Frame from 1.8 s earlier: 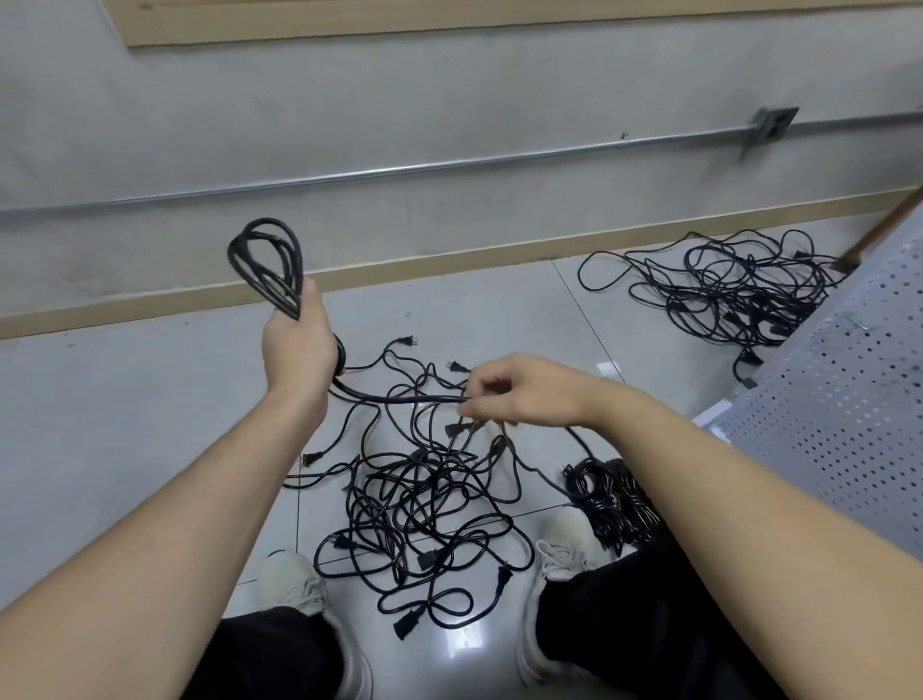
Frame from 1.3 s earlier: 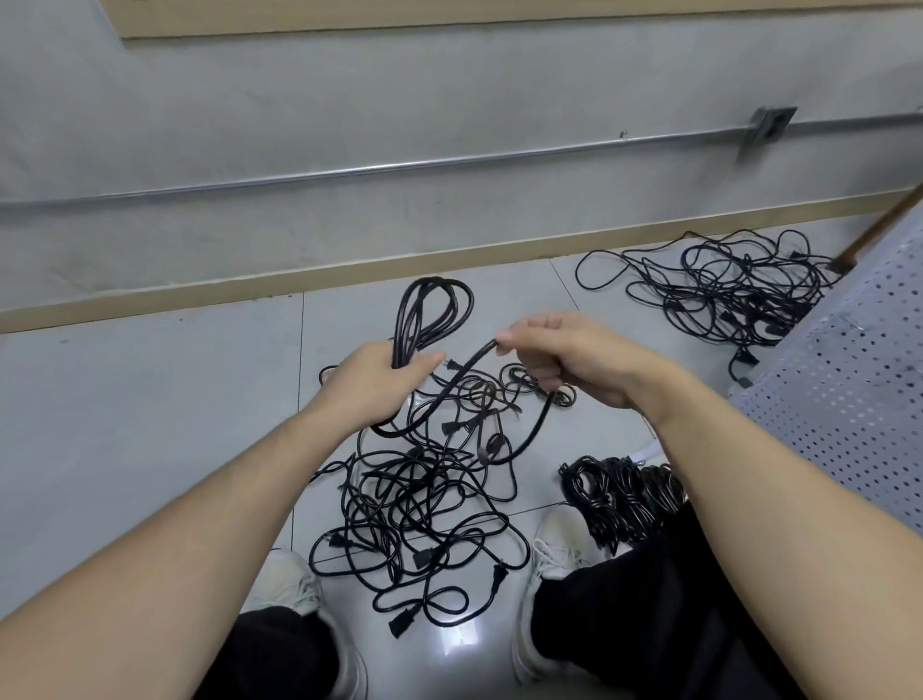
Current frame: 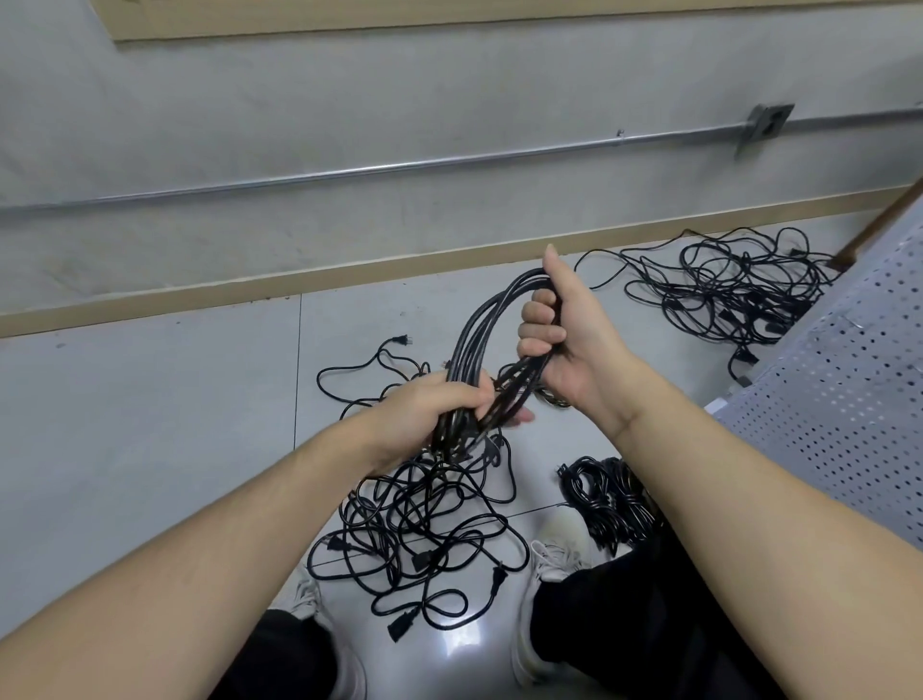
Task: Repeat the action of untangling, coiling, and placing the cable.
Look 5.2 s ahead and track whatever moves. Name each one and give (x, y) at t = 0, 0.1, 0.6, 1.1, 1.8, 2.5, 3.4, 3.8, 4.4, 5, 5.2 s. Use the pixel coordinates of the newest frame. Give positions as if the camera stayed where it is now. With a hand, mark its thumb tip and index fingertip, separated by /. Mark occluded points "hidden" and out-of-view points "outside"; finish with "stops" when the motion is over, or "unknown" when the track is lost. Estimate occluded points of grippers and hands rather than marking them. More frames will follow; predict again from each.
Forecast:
long black power cable: (490, 358) (491, 357) (433, 312) (335, 297) (475, 348) (477, 343) (467, 349) (377, 310) (332, 298) (474, 351) (478, 354)
left hand: (491, 399)/(484, 418) (498, 400)/(496, 422) (459, 326)/(481, 322) (356, 310)/(378, 300) (508, 367)/(492, 375) (474, 360)/(459, 402) (499, 385)/(499, 381) (407, 322)/(408, 314) (360, 313)/(377, 311) (493, 387)/(477, 400) (475, 381)/(488, 402)
right hand: (546, 245)/(550, 300) (551, 244)/(550, 300) (459, 372)/(430, 357) (459, 433)/(492, 444) (497, 281)/(509, 308) (520, 265)/(514, 282) (524, 280)/(496, 302) (427, 466)/(425, 467) (505, 300)/(531, 323) (507, 266)/(520, 313) (494, 264)/(521, 281)

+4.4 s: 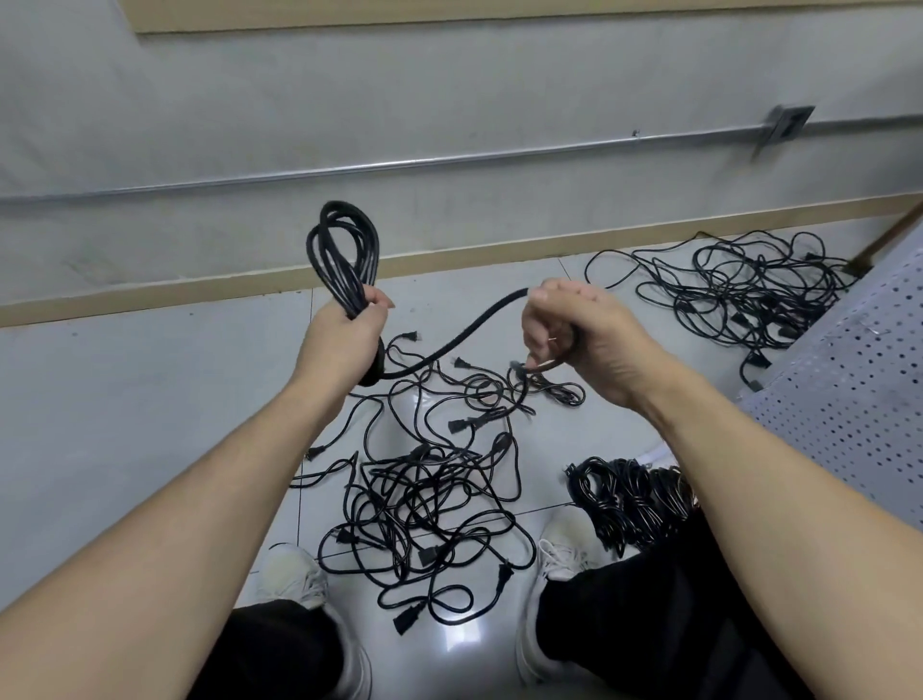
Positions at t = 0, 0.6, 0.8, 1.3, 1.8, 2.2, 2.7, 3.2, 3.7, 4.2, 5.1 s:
long black power cable: (352, 292) (491, 348) (495, 350) (498, 363) (460, 318) (394, 305) (321, 300) (403, 324) (385, 313) (463, 346) (485, 352)
left hand: (378, 307)/(394, 305) (508, 384)/(492, 397) (492, 377)/(504, 399) (521, 412)/(526, 422) (495, 344)/(500, 349) (423, 295)/(431, 295) (357, 306)/(370, 287) (404, 356)/(428, 352) (412, 323)/(434, 317) (487, 358)/(490, 376) (503, 373)/(497, 408)
right hand: (525, 297)/(551, 321) (526, 264)/(538, 310) (514, 261)/(540, 279) (519, 275)/(539, 281) (507, 312)/(470, 331) (423, 435)/(423, 418) (445, 412)/(475, 424) (470, 380)/(472, 395) (502, 312)/(523, 333) (499, 324)/(507, 342) (559, 254)/(549, 294)

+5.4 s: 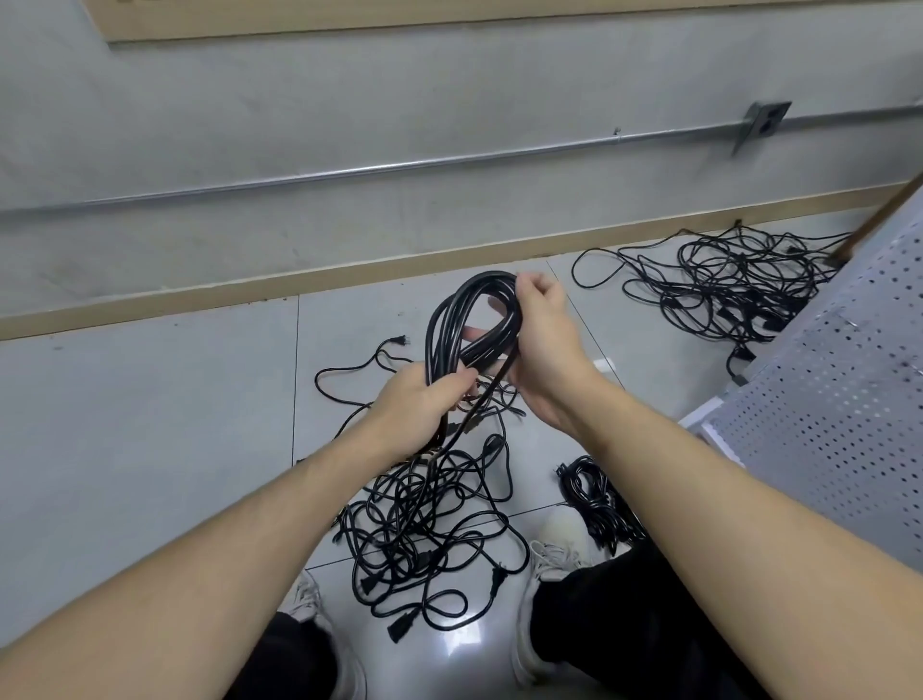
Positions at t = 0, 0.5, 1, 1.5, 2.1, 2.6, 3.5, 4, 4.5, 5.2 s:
long black power cable: (459, 354) (470, 365) (422, 327) (334, 298) (290, 294) (368, 329) (467, 364) (486, 382) (409, 313) (282, 306)
left hand: (473, 370)/(466, 402) (501, 394)/(488, 416) (461, 323)/(450, 363) (363, 281)/(363, 312) (329, 285)/(322, 309) (405, 321)/(390, 357) (483, 393)/(473, 418) (532, 436)/(498, 435) (461, 323)/(440, 335) (341, 300)/(325, 314)
right hand: (522, 275)/(510, 277) (526, 277)/(508, 292) (460, 403)/(428, 384) (422, 464)/(449, 463) (480, 373)/(506, 388) (541, 256)/(519, 290) (496, 269)/(507, 285) (509, 282)/(522, 302) (459, 436)/(411, 435) (461, 405)/(482, 415)

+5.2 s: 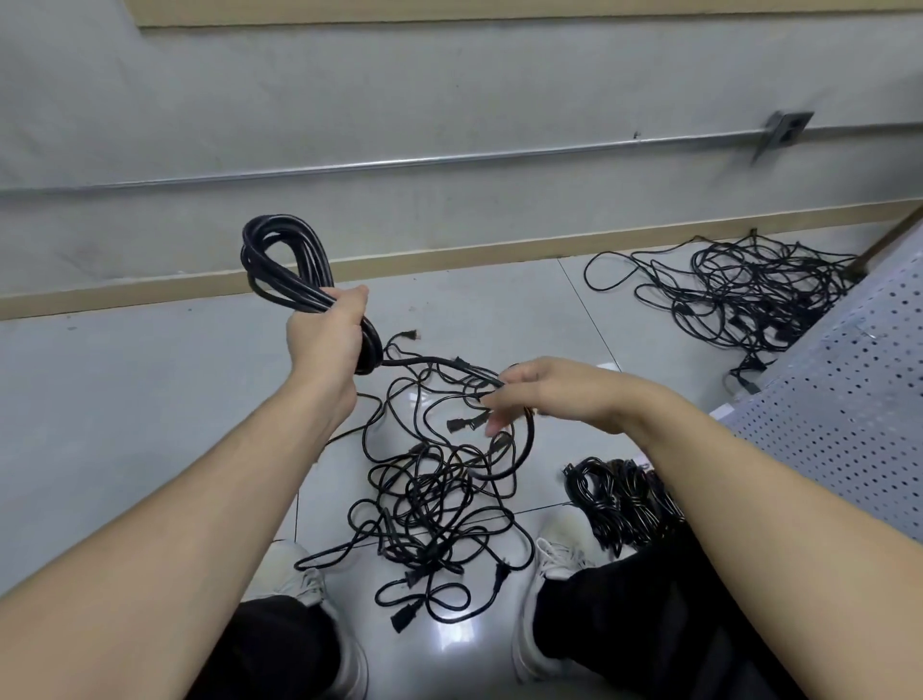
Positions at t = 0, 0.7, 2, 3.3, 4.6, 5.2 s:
long black power cable: (310, 292) (388, 307) (496, 372) (358, 279) (455, 340) (485, 360)
left hand: (366, 289)/(351, 302) (429, 321)/(417, 348) (540, 412)/(505, 432) (406, 273)/(396, 306) (477, 329)/(470, 385) (500, 408)/(478, 415)
right hand: (480, 398)/(501, 409) (525, 308)/(528, 342) (532, 268)/(524, 290) (469, 427)/(506, 437) (540, 301)/(544, 313) (521, 281)/(524, 289)

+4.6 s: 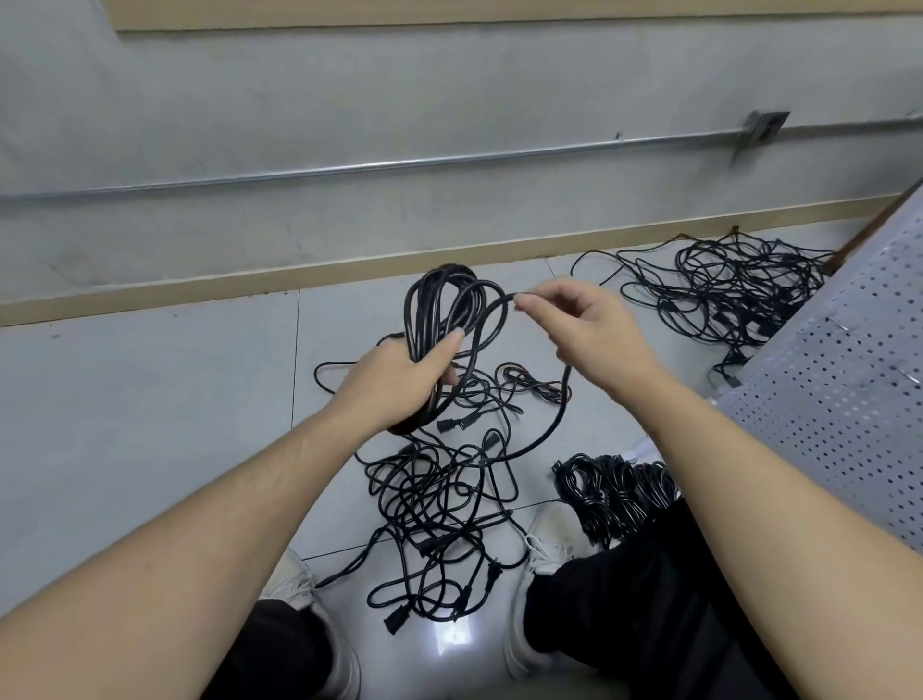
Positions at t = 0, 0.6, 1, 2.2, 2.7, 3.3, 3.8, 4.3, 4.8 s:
long black power cable: (437, 339) (466, 358) (476, 373) (281, 272) (302, 287) (461, 350) (472, 374) (477, 387) (402, 303)
left hand: (458, 327)/(453, 383) (482, 404)/(461, 412) (499, 421)/(479, 423) (338, 275)/(336, 286) (344, 295)/(340, 307) (482, 318)/(513, 374) (492, 414)/(482, 426) (500, 415)/(500, 437) (433, 321)/(435, 336)
right hand: (519, 298)/(523, 310) (500, 280)/(504, 287) (505, 273)/(516, 290) (443, 418)/(478, 422) (488, 397)/(531, 413) (505, 290)/(515, 315) (470, 291)/(512, 257) (488, 292)/(520, 278) (438, 384)/(418, 395)

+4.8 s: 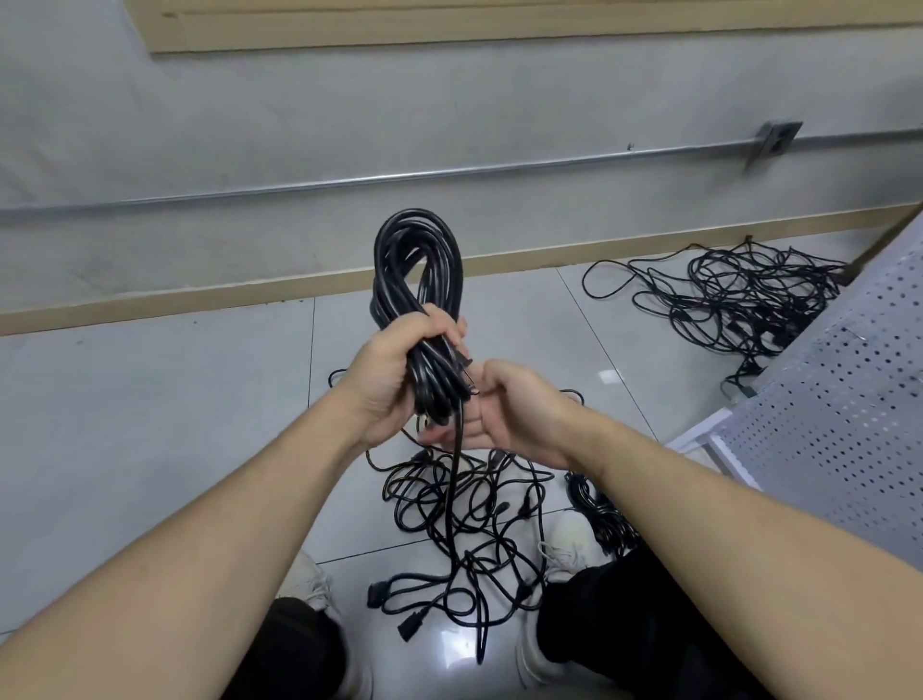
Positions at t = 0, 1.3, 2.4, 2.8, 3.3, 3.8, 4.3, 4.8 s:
long black power cable: (424, 310) (488, 375) (439, 329) (452, 369) (461, 378) (494, 463) (489, 377) (404, 349)
left hand: (454, 328)/(456, 342) (520, 404)/(486, 419) (473, 363)/(464, 373) (470, 403)/(476, 389) (491, 414)/(490, 400) (470, 491)/(469, 481) (494, 430)/(484, 422) (423, 359)/(404, 358)
right hand: (457, 389)/(437, 400) (500, 300)/(487, 330) (453, 431)/(471, 454) (481, 388)/(476, 389) (486, 374)/(484, 367) (474, 419)/(483, 399) (522, 383)/(529, 393) (482, 395)/(519, 410)

